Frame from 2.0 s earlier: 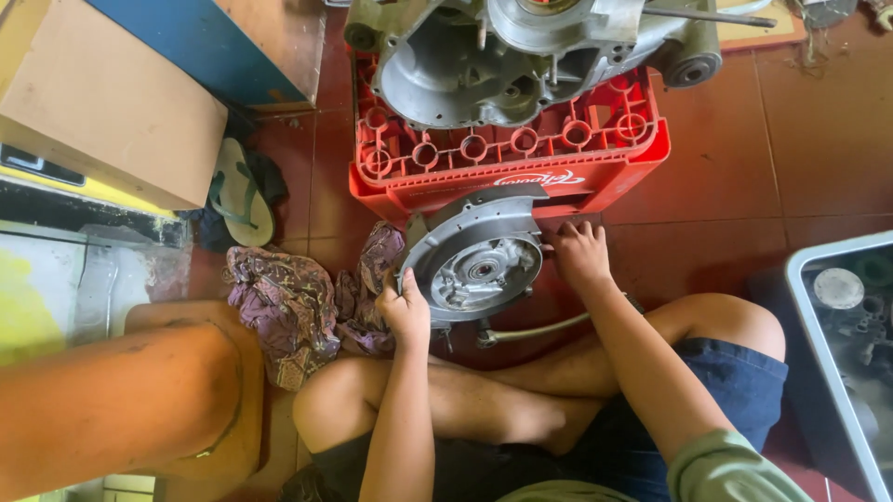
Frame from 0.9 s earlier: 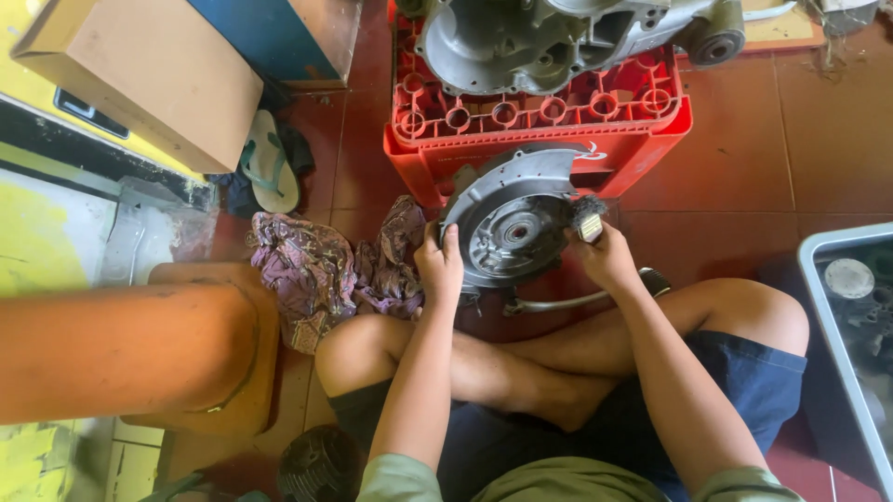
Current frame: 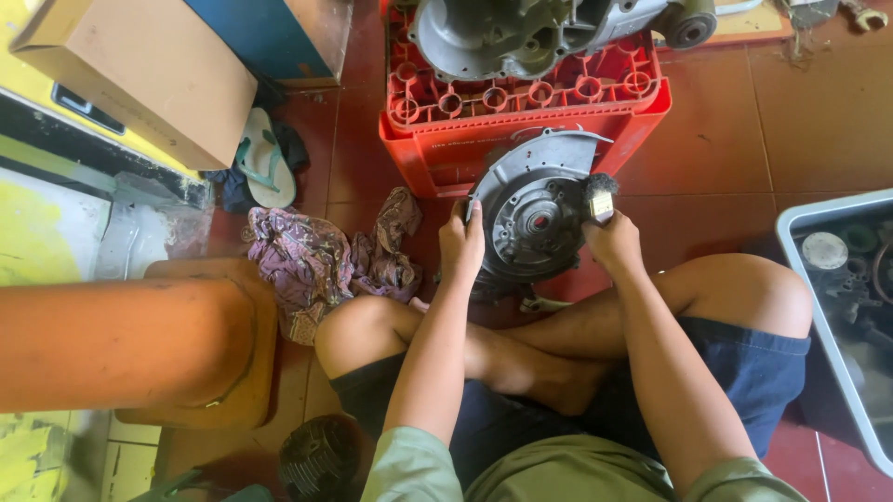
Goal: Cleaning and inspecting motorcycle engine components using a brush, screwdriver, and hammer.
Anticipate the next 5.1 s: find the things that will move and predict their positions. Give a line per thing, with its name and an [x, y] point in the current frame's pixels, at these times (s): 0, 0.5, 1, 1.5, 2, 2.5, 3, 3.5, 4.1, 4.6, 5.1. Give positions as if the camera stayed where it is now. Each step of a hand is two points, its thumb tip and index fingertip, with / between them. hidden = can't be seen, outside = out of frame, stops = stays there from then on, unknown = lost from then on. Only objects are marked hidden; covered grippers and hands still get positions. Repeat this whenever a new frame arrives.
round metal crankcase half with kick-start lever: [536, 219] [514, 234] [506, 232] [510, 233] [532, 237] [550, 243] [543, 239] [546, 249] [551, 251] [553, 245] [557, 254]
paintbrush with orange handle: [601, 208] [574, 216] [551, 210] [560, 218] [581, 225] [599, 240] [596, 240] [592, 244] [580, 262] [596, 270] [581, 302]
left hand: [476, 204]/[470, 201] [450, 225]/[445, 224] [442, 224]/[436, 232] [444, 222]/[439, 222] [471, 219]/[466, 215] [493, 217]/[489, 213] [490, 206]/[483, 201] [494, 214]/[490, 210] [504, 212]/[501, 209] [492, 233]/[480, 236] [510, 222]/[498, 210]
right hand: [588, 229]/[593, 228] [572, 247]/[578, 233] [558, 241]/[567, 233] [570, 244]/[572, 233] [584, 250]/[590, 245] [599, 263]/[601, 259] [589, 259]/[595, 260] [593, 264]/[602, 271] [590, 287]/[597, 293] [572, 290]/[604, 303] [553, 282]/[558, 298]

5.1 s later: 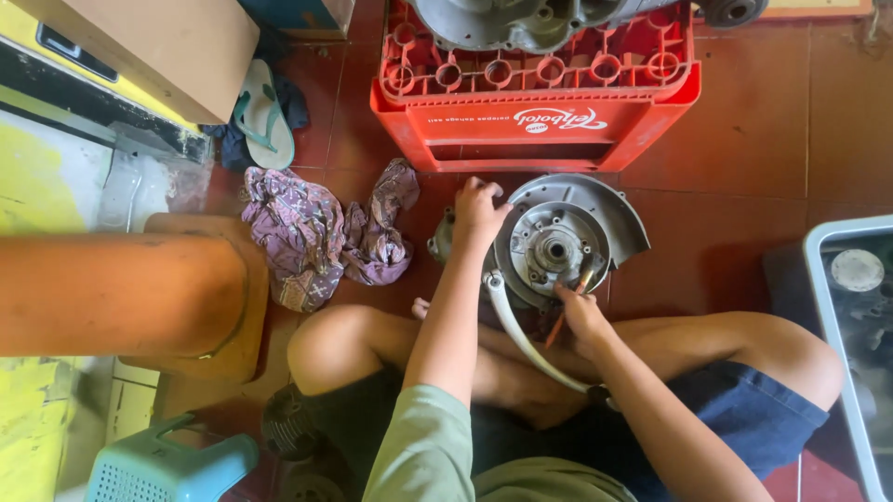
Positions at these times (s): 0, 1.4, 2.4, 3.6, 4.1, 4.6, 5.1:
paintbrush with orange handle: [569, 304] [577, 263] [616, 269] [535, 260] [558, 227] [538, 261] [580, 215]
left hand: [509, 208]/[498, 194] [509, 211]/[480, 175] [479, 274]/[483, 231] [509, 217]/[509, 213] stops
right hand: [541, 281]/[547, 295] [579, 281]/[574, 260] [598, 262]/[595, 253] [516, 265]/[533, 271] [539, 222]/[544, 227] [518, 263]/[527, 271] [551, 212]/[561, 216]

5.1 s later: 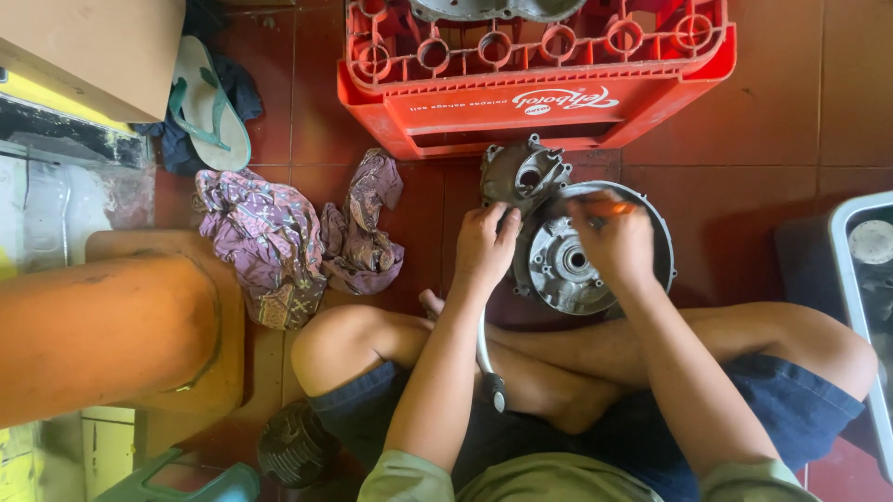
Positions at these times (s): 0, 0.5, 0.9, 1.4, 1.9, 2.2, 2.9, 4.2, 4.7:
round metal crankcase half with kick-start lever: [579, 245] [580, 245] [578, 244] [578, 245] [579, 249] [579, 248] [577, 251] [505, 220] [507, 231]
paintbrush with orange handle: [597, 209] [598, 214] [565, 233] [549, 244] [565, 232] [567, 218] [561, 237] [619, 254] [606, 248]
left hand: [517, 214]/[511, 210] [520, 213]/[512, 207] [517, 215]/[513, 211] [519, 215]/[514, 210] [518, 215]/[516, 214] [516, 216]/[513, 214] [515, 216]/[513, 217] [442, 235]/[423, 225] [445, 257]/[425, 249]
right hand: [564, 208]/[576, 211] [575, 210]/[586, 210] [539, 231]/[546, 229] [533, 254]/[545, 256] [540, 235]/[548, 245] [545, 231]/[551, 238] [536, 248]/[546, 247] [600, 247]/[606, 244] [597, 234]/[600, 240]

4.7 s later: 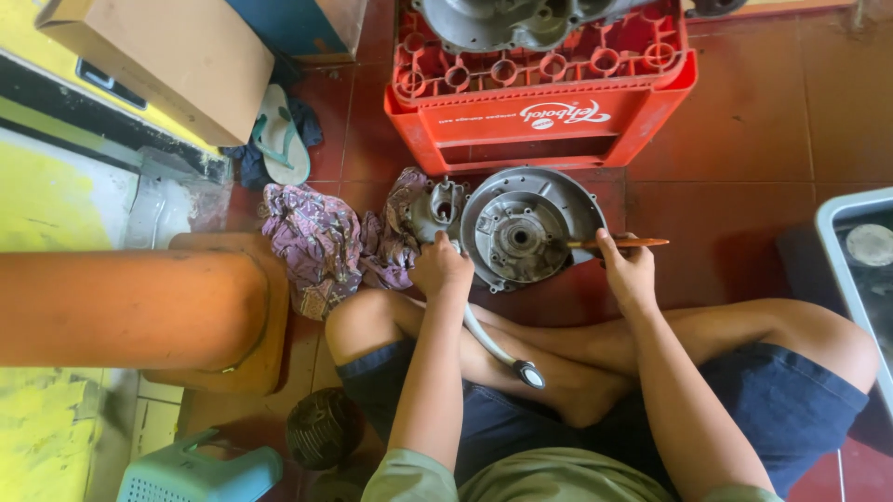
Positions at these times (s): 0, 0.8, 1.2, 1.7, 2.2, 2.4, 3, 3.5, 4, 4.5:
round metal crankcase half with kick-start lever: [519, 231] [514, 228] [535, 237] [527, 258] [380, 331] [335, 347] [255, 330] [308, 289] stops
paintbrush with orange handle: [608, 244] [581, 269] [638, 252] [637, 270] [515, 348] [480, 340] [317, 247] [366, 222] [364, 239] [372, 242]
left hand: [464, 253]/[447, 247] [460, 207]/[404, 211] [453, 232]/[393, 251] [407, 278]/[373, 280] [196, 469]/[244, 392] outside/[205, 442] [219, 436]/[264, 451] [278, 359]/[309, 406] [279, 343]/[292, 393] [281, 343]/[295, 390]
right hand: [598, 230]/[604, 238] [538, 254]/[556, 260] [611, 275]/[606, 257] [605, 269]/[616, 254] [511, 407]/[483, 319] [463, 351]/[428, 307] [302, 277]/[309, 250] [355, 254]/[365, 234] [352, 274]/[364, 252] [365, 273]/[377, 250]

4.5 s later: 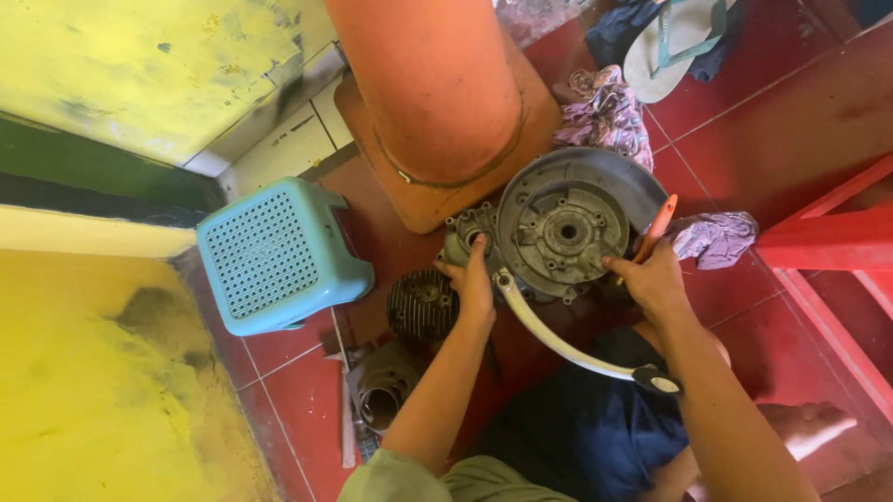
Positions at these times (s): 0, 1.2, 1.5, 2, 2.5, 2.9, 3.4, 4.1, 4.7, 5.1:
round metal crankcase half with kick-start lever: [565, 231] [560, 239] [551, 247] stops
paintbrush with orange handle: [646, 247] [551, 319] [545, 316] [528, 312] [418, 318] [436, 311] [431, 333] [426, 345] [434, 331] [453, 317]
dark finned cylinder head: [421, 307] [421, 307] [421, 307] [421, 307] [421, 307] [421, 307] [421, 307] [422, 315] [435, 315] [450, 309]
left hand: [487, 235]/[439, 262] [487, 263]/[457, 254] [477, 285]/[466, 265] [442, 297]/[436, 281] [405, 303]/[399, 287] [354, 334]/[344, 324] [348, 340]/[345, 336] [348, 358]/[347, 349] [391, 360]/[390, 337] [394, 344]/[400, 322]
right hand: [605, 260]/[635, 254] [563, 345]/[566, 321] [546, 341]/[560, 322] [547, 339]/[548, 313] [423, 342]/[432, 325] [433, 333]/[435, 304] [433, 357]/[431, 310] [424, 359]/[417, 303] [431, 352]/[437, 306] [452, 345]/[464, 299]

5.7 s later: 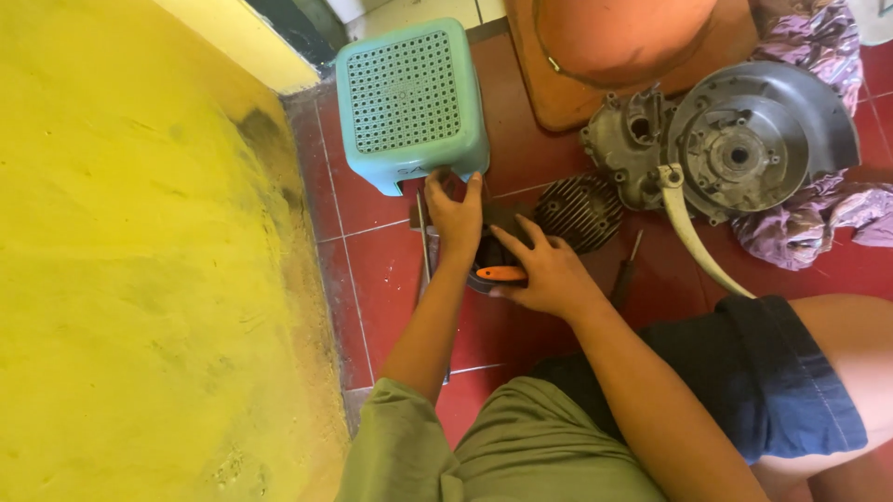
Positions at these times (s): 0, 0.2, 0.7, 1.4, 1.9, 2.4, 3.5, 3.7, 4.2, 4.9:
paintbrush with orange handle: [509, 273] [512, 271] [506, 265] [504, 265] [504, 265] [504, 265] [560, 232] [594, 231] [615, 229] [786, 260]
small turquoise plastic stool: [409, 103] [406, 96] [404, 103] [349, 157] [348, 144] [322, 133] [327, 144] stops
small hammer: [427, 258] [427, 258] [427, 258] [427, 258] [427, 258] [427, 258] [436, 320] [453, 317] [451, 312] outside
long screwdriver with thick black handle: [427, 272] [427, 272] [427, 272] [427, 272] [427, 272] [427, 272] [444, 371] [463, 380] [471, 376] outside
small black-handled screwdriver: [627, 272] [627, 272] [627, 272] [627, 272] [627, 272] [627, 272] [627, 272] [636, 278] [666, 298] [727, 338]
left hand: [481, 178]/[446, 171] [482, 165]/[443, 162] [462, 153]/[410, 168] [360, 199]/[309, 211] [401, 197]/[374, 138] [350, 204]/[337, 142] [422, 302]/[408, 269] [426, 295]/[423, 283] [415, 295]/[400, 276] [777, 196]/[762, 164]
right hand: [494, 292]/[493, 226] [510, 276]/[496, 230] [511, 265]/[509, 253] [507, 267]/[505, 253] [505, 268]/[504, 252] [505, 268]/[501, 253] [553, 244]/[556, 228] [606, 259]/[617, 243] [618, 258]/[627, 251] [726, 256]/[706, 259]

